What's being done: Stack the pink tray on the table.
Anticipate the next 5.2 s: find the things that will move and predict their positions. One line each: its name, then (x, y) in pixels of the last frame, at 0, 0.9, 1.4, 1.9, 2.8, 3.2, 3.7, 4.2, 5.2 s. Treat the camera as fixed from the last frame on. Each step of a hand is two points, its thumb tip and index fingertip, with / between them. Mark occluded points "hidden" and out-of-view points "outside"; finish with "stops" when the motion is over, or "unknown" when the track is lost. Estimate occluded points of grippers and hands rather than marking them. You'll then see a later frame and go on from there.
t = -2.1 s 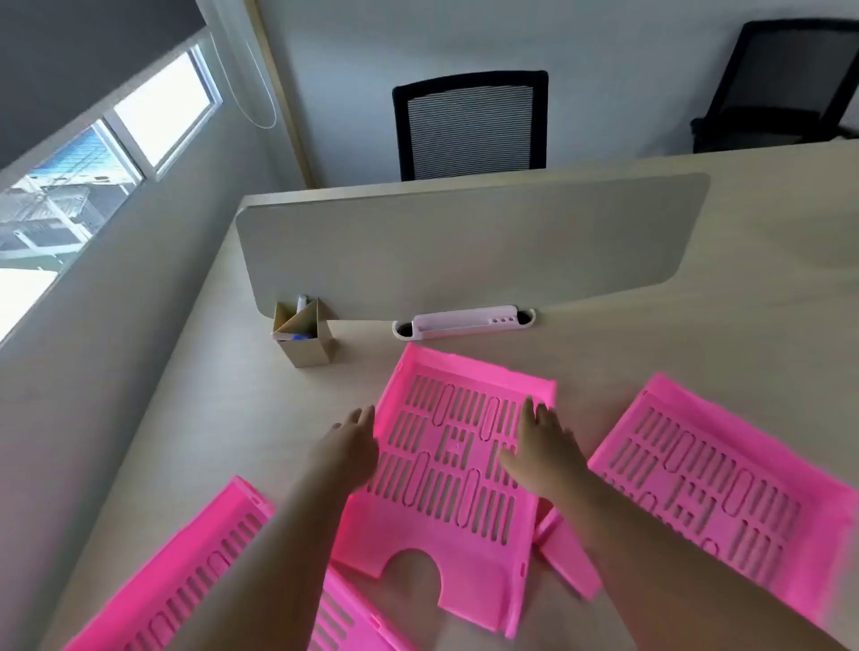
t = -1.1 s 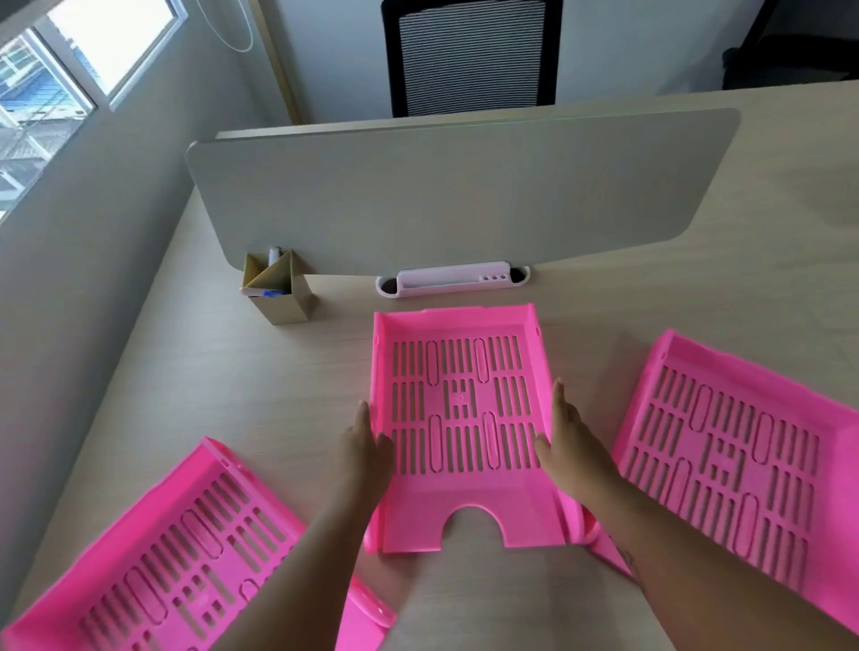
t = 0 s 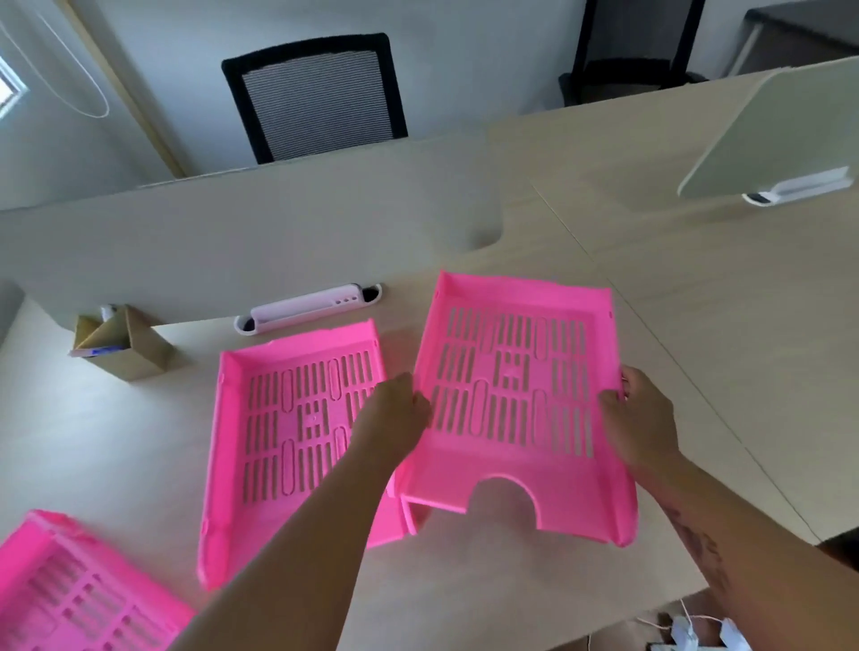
pink plastic letter tray: (309, 438) (309, 438) (309, 438) (309, 438) (309, 438) (309, 438) (309, 438) (309, 438) (289, 444)
pink plastic letter tray: (513, 392) (288, 424) (275, 429) (278, 437) (278, 437) (278, 437) (278, 437) (278, 437) (266, 435)
pink plastic letter tray: (74, 611) (74, 611) (74, 611) (74, 611) outside (199, 434) (304, 403) (298, 397) (293, 397)
left hand: (413, 392)/(412, 402) (181, 470)/(202, 482) (168, 461)/(189, 470) outside outside outside/(12, 618) (154, 471)/(159, 502) (146, 452)/(152, 488) (162, 506)/(182, 498)
right hand: (612, 396)/(602, 388) (373, 384)/(382, 380) (346, 383)/(374, 356) (108, 567)/(96, 532) (77, 580)/(62, 533) (279, 418)/(281, 371) (380, 402)/(380, 372) (374, 394)/(380, 354) (370, 446)/(372, 413)

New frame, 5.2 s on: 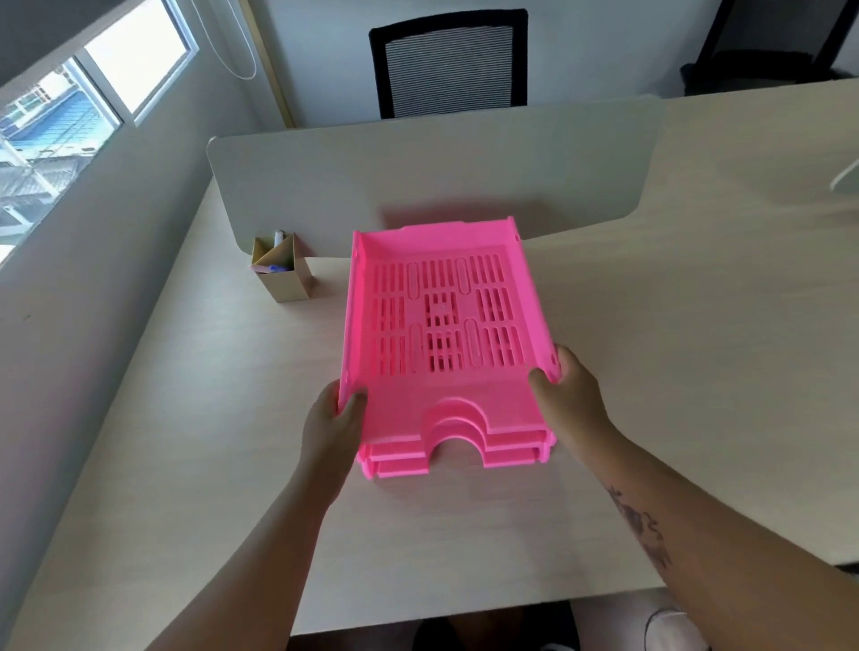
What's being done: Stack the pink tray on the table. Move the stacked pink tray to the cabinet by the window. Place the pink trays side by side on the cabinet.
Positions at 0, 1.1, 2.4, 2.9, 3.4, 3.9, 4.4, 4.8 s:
pink plastic letter tray: (447, 365) (433, 347) hidden hidden hidden hidden hidden hidden
pink plastic letter tray: (446, 346) (426, 326) hidden hidden hidden hidden hidden hidden
pink plastic letter tray: (444, 329) (418, 300) hidden hidden hidden hidden hidden hidden
left hand: (364, 386)/(371, 387) (344, 404)/(363, 396) unknown
right hand: (537, 371)/(535, 346) (524, 347)/(506, 346) unknown

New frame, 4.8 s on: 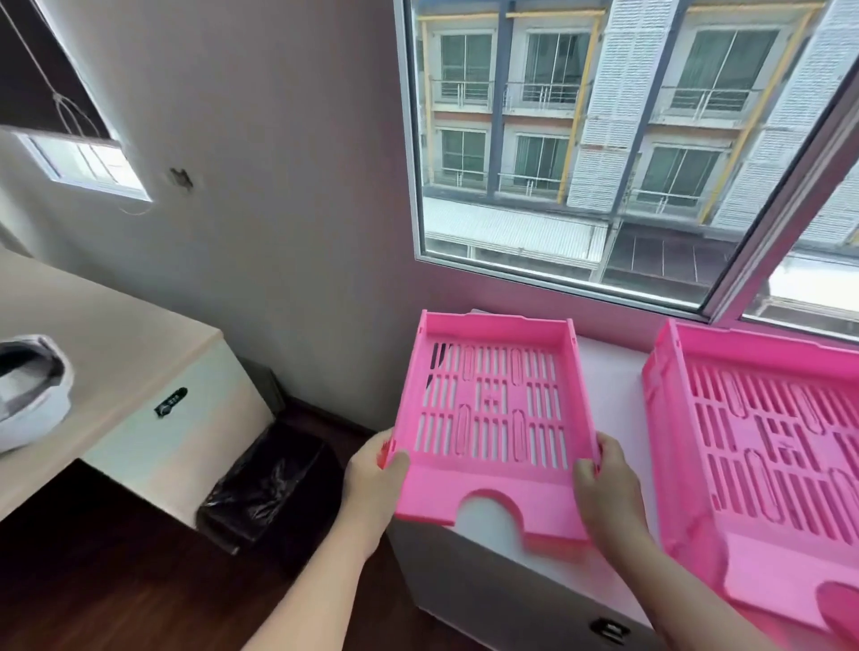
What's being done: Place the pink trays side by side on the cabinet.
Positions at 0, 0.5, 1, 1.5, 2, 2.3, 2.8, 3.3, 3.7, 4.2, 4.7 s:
pink plastic letter tray: (758, 503) (758, 503) (758, 503) (758, 503) (758, 503) (758, 503) (758, 503) (755, 482) (755, 460) (770, 463) (770, 461)
pink plastic letter tray: (778, 463) (778, 463) (788, 471) outside outside outside outside outside outside outside outside
left hand: (401, 459)/(415, 427) (530, 364)/(516, 348) (732, 456)/(726, 446) (796, 444)/(830, 450) outside outside outside outside outside/(853, 488) outside (695, 469)/(645, 429)
right hand: (587, 463)/(587, 439) (723, 369)/(723, 352) outside outside outside outside outside outside outside outside outside

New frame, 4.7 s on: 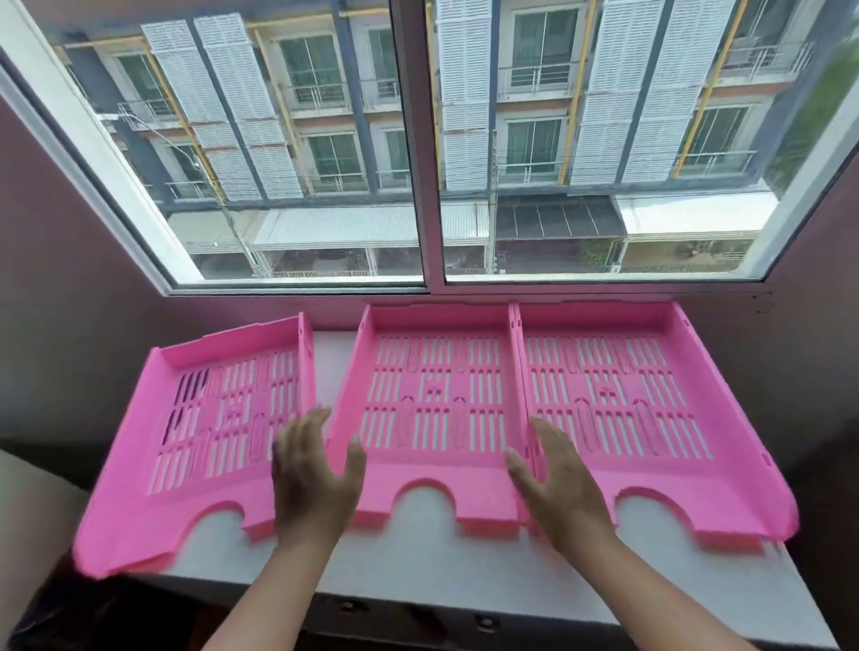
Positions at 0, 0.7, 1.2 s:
pink plastic letter tray: (432, 408) (415, 406) (412, 407)
pink plastic letter tray: (613, 408) (581, 408) (582, 411)
pink plastic letter tray: (219, 432) (257, 398) (247, 399)
left hand: (352, 439)/(328, 413) (340, 450)/(322, 405) (332, 463)/(311, 425)
right hand: (506, 449)/(532, 409) (512, 458)/(528, 412) (506, 476)/(532, 424)

